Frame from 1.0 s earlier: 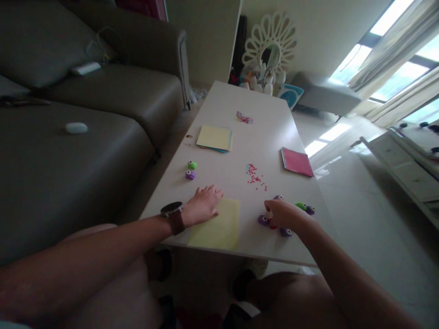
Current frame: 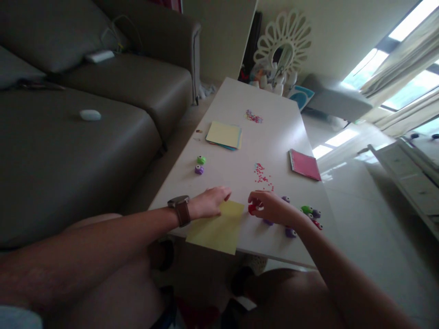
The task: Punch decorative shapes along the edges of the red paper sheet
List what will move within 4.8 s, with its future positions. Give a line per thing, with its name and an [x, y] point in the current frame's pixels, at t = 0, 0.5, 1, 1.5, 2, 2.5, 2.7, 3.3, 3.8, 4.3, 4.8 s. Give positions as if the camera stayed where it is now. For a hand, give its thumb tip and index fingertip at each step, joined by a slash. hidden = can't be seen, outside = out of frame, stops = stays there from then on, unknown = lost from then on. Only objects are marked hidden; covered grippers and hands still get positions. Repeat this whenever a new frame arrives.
red craft punch: [254, 208] [248, 206] stops
right hand: [256, 210]/[252, 207] [250, 208]/[247, 206] [248, 209]/[245, 207] stops

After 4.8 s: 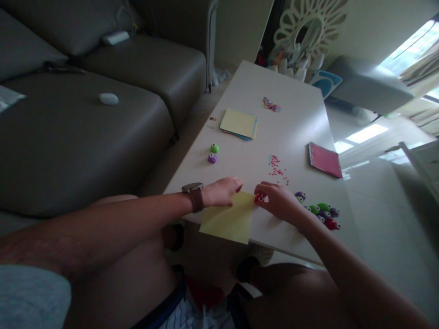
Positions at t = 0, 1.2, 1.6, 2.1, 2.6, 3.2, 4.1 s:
left hand: [231, 205]/[237, 194] [231, 206]/[238, 193] [239, 210]/[244, 197] [238, 211]/[249, 197] [238, 210]/[250, 197] [238, 210]/[253, 192] [236, 210]/[254, 186]

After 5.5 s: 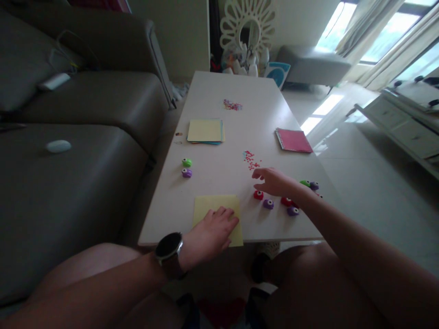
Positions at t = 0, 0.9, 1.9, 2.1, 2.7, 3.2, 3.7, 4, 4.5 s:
red craft punch: [258, 195] [235, 192] [191, 183] [185, 183] [180, 181] [175, 179] stops
purple craft punch: [187, 173] [187, 173] [187, 173] [187, 173] [194, 172] [241, 192] [250, 191] [251, 191] [246, 193]
left hand: [229, 239]/[237, 226] [239, 198]/[236, 185] [189, 186]/[192, 184] [184, 184]/[185, 182] [197, 175]/[194, 172] [243, 200]/[238, 193] [224, 203]/[224, 190] [222, 204]/[224, 195] [220, 204]/[223, 197]
right hand: [256, 187]/[252, 180] [236, 195]/[234, 186] [248, 183]/[246, 182] [248, 184]/[245, 183] [247, 187]/[245, 186] [241, 201]/[238, 195] [254, 196]/[247, 194] [255, 196]/[250, 194] [247, 198]/[248, 193]

